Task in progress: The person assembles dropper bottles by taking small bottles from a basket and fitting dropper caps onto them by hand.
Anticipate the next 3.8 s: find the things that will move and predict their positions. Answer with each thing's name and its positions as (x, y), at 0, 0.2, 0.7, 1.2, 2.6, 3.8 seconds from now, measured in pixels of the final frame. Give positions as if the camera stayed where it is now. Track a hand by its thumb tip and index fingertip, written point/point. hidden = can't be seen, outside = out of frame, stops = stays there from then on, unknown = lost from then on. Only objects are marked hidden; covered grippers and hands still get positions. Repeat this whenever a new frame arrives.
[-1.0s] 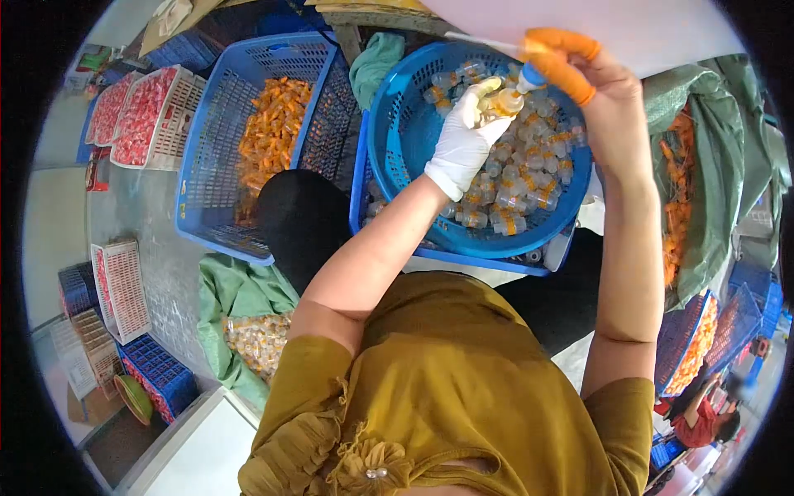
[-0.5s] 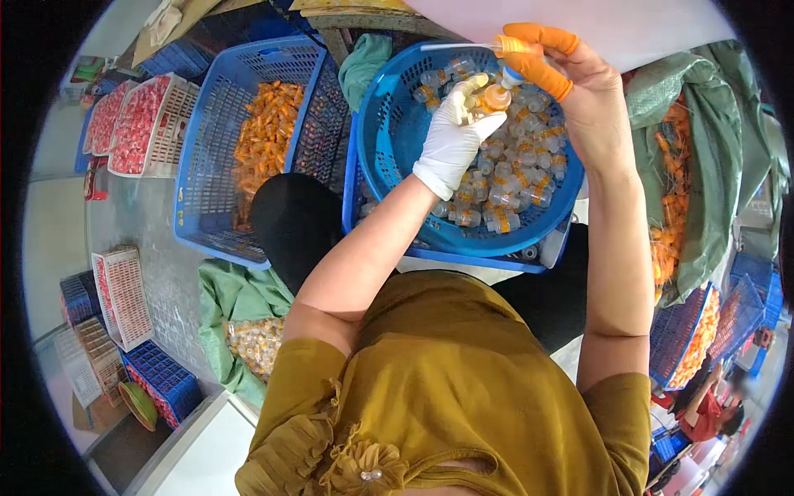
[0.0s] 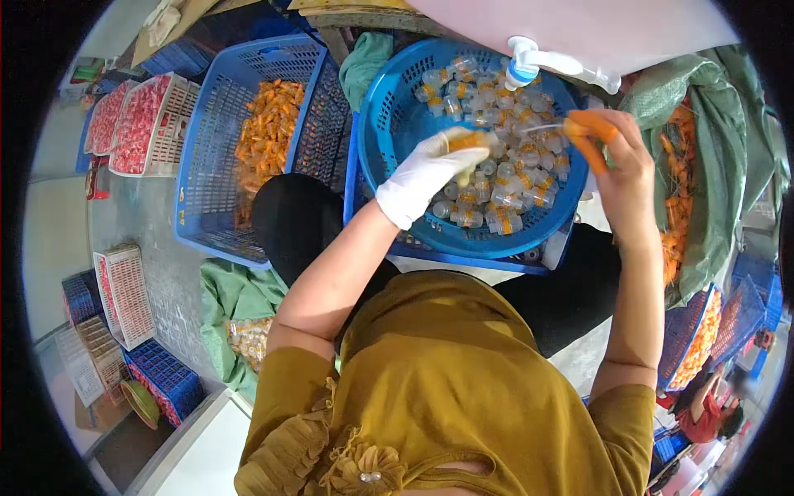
small clear bottle with orange label: (469, 141) (503, 183) (528, 226) hidden hidden hidden
orange cap with thin tube: (577, 126) (548, 178) (560, 223) hidden hidden hidden
small clear bottle with orange label: hidden hidden hidden hidden (490, 103) (506, 207)
orange cap with thin tube: hidden hidden hidden hidden (533, 42) (554, 204)
left hand: (476, 145)/(482, 135) (497, 171)/(521, 194) (524, 225)/(551, 204) (309, 96)/(266, 78) (506, 120)/(495, 85) (511, 183)/(527, 209)
right hand: (580, 139)/(580, 119) (561, 183)/(559, 161) (572, 213)/(543, 219) (677, 143)/(676, 136) (540, 55)/(534, 32) (556, 217)/(552, 197)

